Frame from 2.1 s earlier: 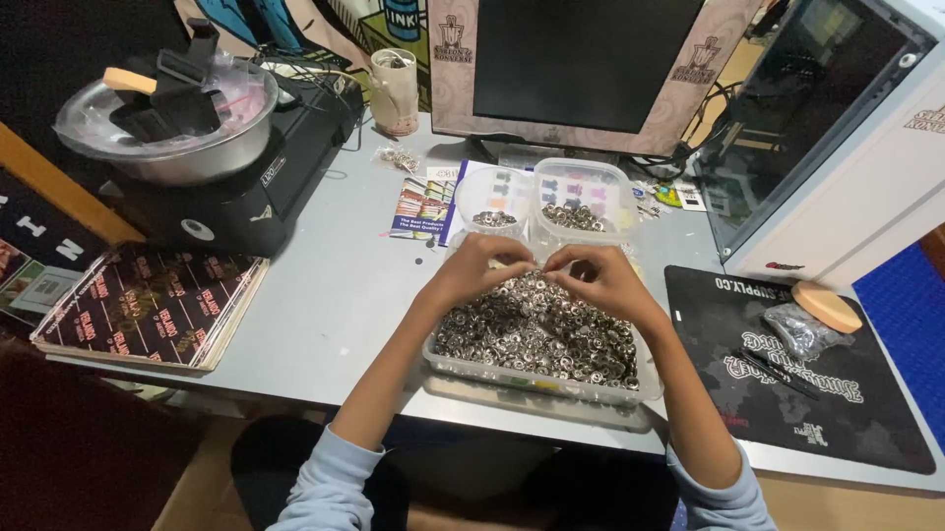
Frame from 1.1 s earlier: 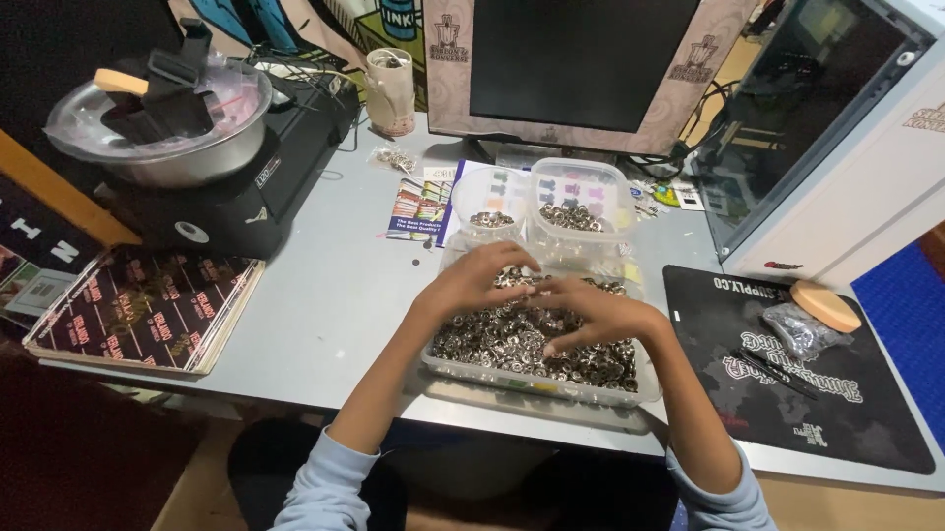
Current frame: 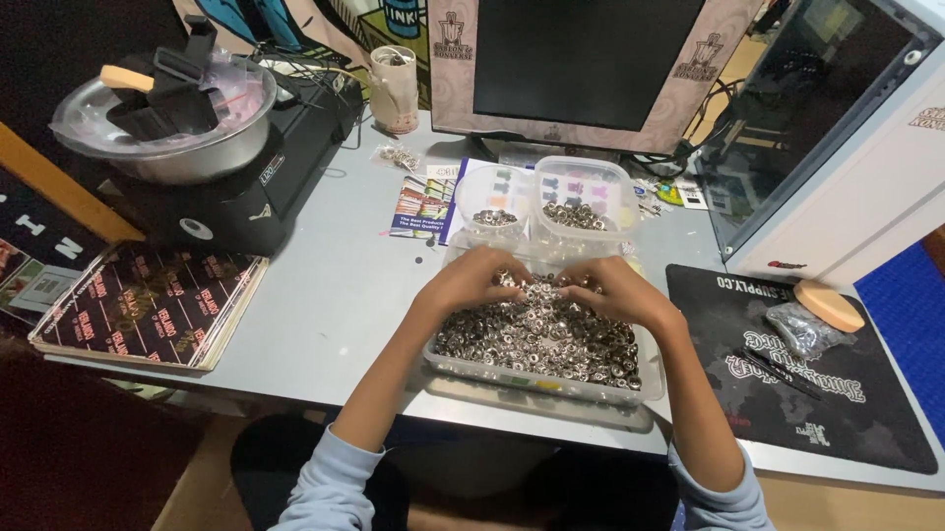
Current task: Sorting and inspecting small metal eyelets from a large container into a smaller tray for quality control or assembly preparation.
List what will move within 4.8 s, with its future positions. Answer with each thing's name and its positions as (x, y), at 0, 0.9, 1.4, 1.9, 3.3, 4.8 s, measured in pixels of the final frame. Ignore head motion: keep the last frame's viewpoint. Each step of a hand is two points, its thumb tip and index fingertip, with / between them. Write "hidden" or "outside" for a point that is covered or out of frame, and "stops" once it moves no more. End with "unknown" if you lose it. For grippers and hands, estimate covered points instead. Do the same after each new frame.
small metal eyelet: hidden (538, 305) (540, 279) (543, 279) (560, 251) (584, 233)
left hand: (523, 298)/(528, 284) (537, 312)/(539, 298) (537, 284)/(544, 267) (531, 285)/(539, 273) (523, 304)/(527, 292) (514, 305)/(520, 301)
right hand: (564, 294)/(555, 283) (538, 321)/(534, 316) (548, 292)/(537, 280) (552, 286)/(542, 275) (563, 264)/(558, 248) (585, 238)/(583, 228)

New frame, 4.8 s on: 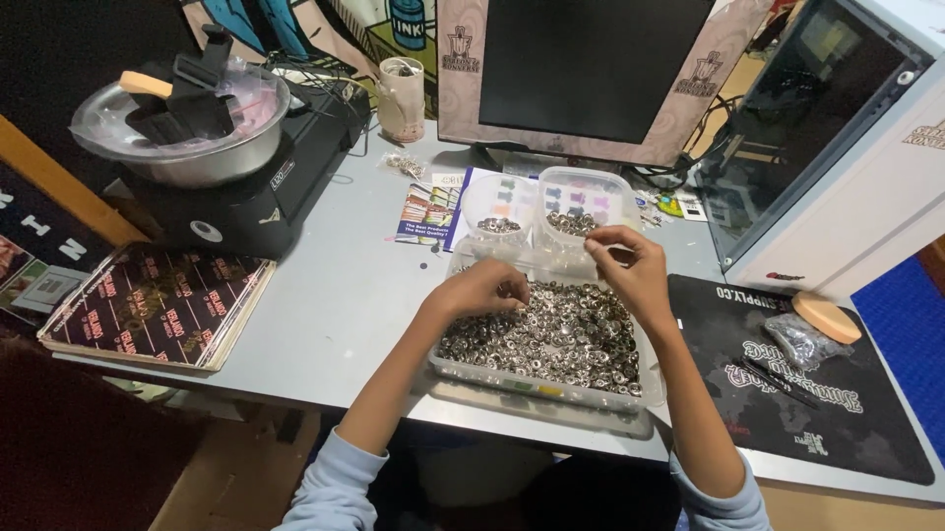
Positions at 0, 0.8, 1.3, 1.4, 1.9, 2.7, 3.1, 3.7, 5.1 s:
small metal eyelet: hidden (531, 292) (536, 284) (535, 283) (497, 214) hidden hidden hidden hidden
small metal eyelet: hidden hidden hidden hidden hidden hidden (544, 298) (535, 275) (544, 294)
left hand: (517, 310)/(524, 306) (523, 302)/(532, 296) (529, 291)/(539, 272) (530, 289)/(539, 272) (493, 231)/(501, 213) (513, 277)/(524, 281) (536, 307)/(543, 294) (533, 283)/(527, 274) (536, 306)/(544, 290)
right hand: (588, 245)/(586, 236) (554, 284)/(547, 279) (546, 306)/(532, 289) (547, 306)/(533, 288) (557, 302)/(551, 296) (566, 322)/(560, 316) (553, 306)/(548, 294) (565, 288)/(555, 275) (556, 295)/(547, 288)

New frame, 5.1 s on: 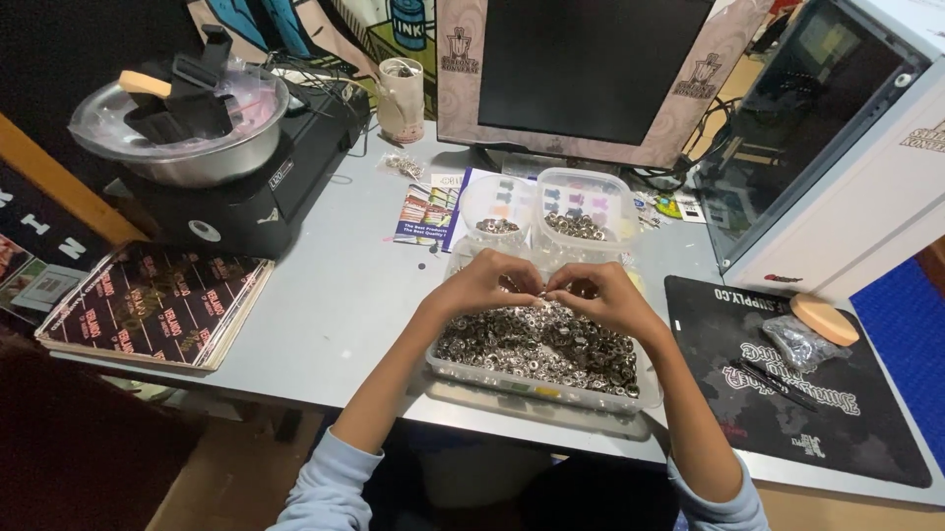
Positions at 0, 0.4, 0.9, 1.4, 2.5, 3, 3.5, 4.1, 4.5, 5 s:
small metal eyelet: (542, 295) (535, 274) (500, 221) hidden hidden hidden hidden hidden hidden hidden
small metal eyelet: hidden hidden hidden hidden hidden (555, 293) (546, 301) (540, 281) (544, 284) (543, 295)
left hand: (534, 307)/(543, 291) (536, 283)/(533, 270) (500, 231)/(507, 209) (499, 238)/(516, 222) (515, 256)/(524, 256) (537, 300)/(546, 286) (538, 312)/(545, 291) (535, 286)/(540, 267) (536, 289)/(541, 268) (536, 299)/(543, 282)
right hand: (554, 296)/(545, 290) (565, 281)/(557, 273) (611, 333)/(602, 326) (620, 332)/(607, 321) (625, 329)/(614, 327) (562, 299)/(552, 294) (549, 308)/(545, 301) (551, 296)/(541, 289) (556, 301)/(546, 291) (549, 303)/(546, 293)

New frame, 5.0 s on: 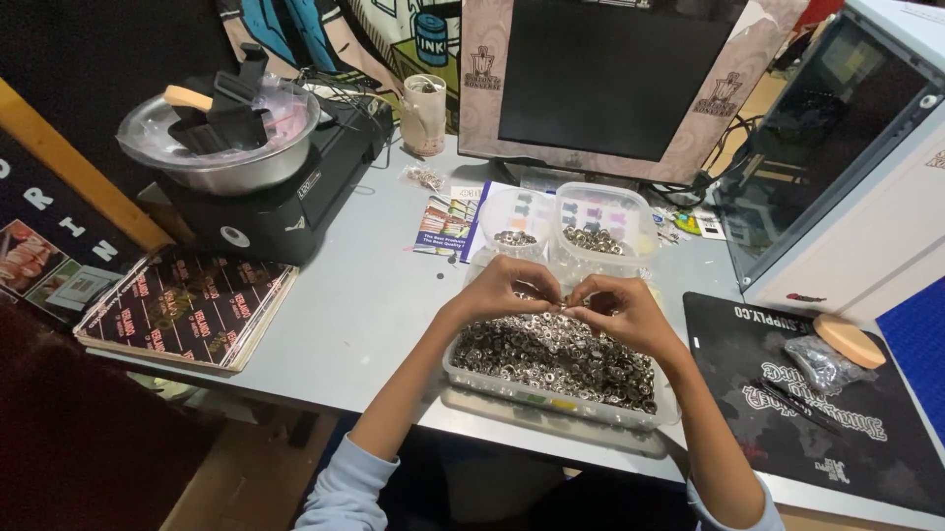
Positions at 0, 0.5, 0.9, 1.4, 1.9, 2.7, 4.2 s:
small metal eyelet: (561, 307) (561, 308) (536, 253) hidden hidden hidden hidden
small metal eyelet: hidden hidden hidden (567, 299) (550, 268) hidden hidden
left hand: (553, 311)/(561, 295) (555, 313)/(561, 296) (531, 262)/(534, 251) (557, 306)/(566, 283) (546, 278)/(552, 264) (556, 303)/(564, 285) (532, 259)/(548, 245)
right hand: (566, 315)/(564, 305) (566, 315)/(557, 303) (572, 304)/(567, 295) (572, 306)/(567, 297) (591, 306)/(582, 291) (576, 308)/(570, 300) (580, 340)/(576, 334)

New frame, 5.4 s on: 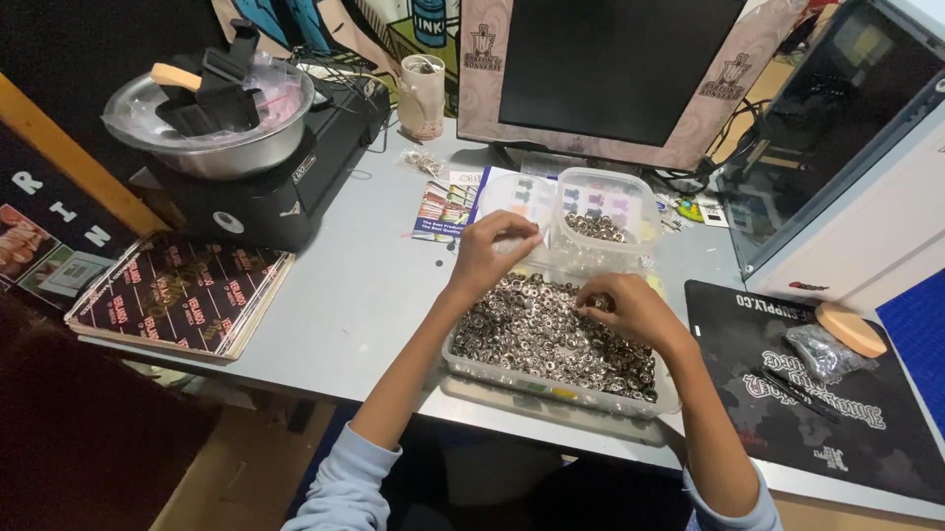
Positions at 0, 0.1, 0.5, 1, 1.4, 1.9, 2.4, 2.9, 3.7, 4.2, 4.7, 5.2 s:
small metal eyelet: hidden hidden hidden (565, 292) (564, 299) (544, 253) hidden hidden hidden hidden hidden hidden
small metal eyelet: hidden hidden hidden hidden hidden hidden hidden hidden (558, 295) (562, 294) (552, 263) (515, 222)
left hand: (540, 244)/(536, 233) (535, 240)/(530, 214) (534, 251)/(534, 215) (557, 296)/(561, 288) (559, 305)/(560, 292) (540, 261)/(546, 252) (526, 243)/(539, 227) (527, 246)/(541, 237) (550, 296)/(556, 284) (554, 305)/(559, 279) (552, 276)/(551, 256) (515, 229)/(517, 219)
right hand: (583, 312)/(574, 306) (583, 319)/(575, 310) (581, 330)/(572, 318) (573, 298)/(566, 293) (570, 306)/(562, 296) (576, 299)/(566, 290) (602, 332)/(592, 311) (573, 363)/(563, 344) (563, 307)/(556, 303) (564, 305)/(564, 296) (562, 301)/(564, 289) (574, 342)/(563, 333)

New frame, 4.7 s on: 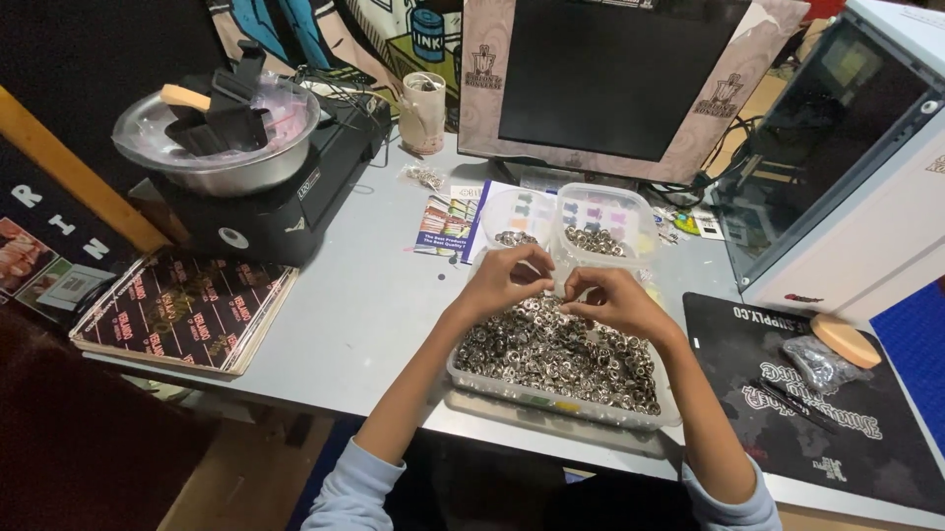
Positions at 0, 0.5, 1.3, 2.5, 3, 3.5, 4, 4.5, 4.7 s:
small metal eyelet: (552, 277) (516, 237) hidden hidden hidden hidden hidden hidden hidden
small metal eyelet: hidden hidden hidden hidden hidden hidden (543, 313) (539, 269) (532, 258)
left hand: (552, 290)/(552, 270) (516, 244)/(517, 234) (555, 300)/(561, 289) (535, 312)/(541, 298) (522, 322)/(535, 313) (514, 324)/(528, 318) (527, 321)/(546, 301) (529, 281)/(549, 257) (527, 268)/(537, 251)
right hand: (563, 315)/(565, 303) (575, 355)/(564, 346) (567, 311)/(561, 304) (594, 263)/(609, 217) (566, 291)/(557, 287) (557, 319)/(552, 313) (551, 330)/(550, 325) (561, 286)/(560, 281) (554, 301)/(550, 300)

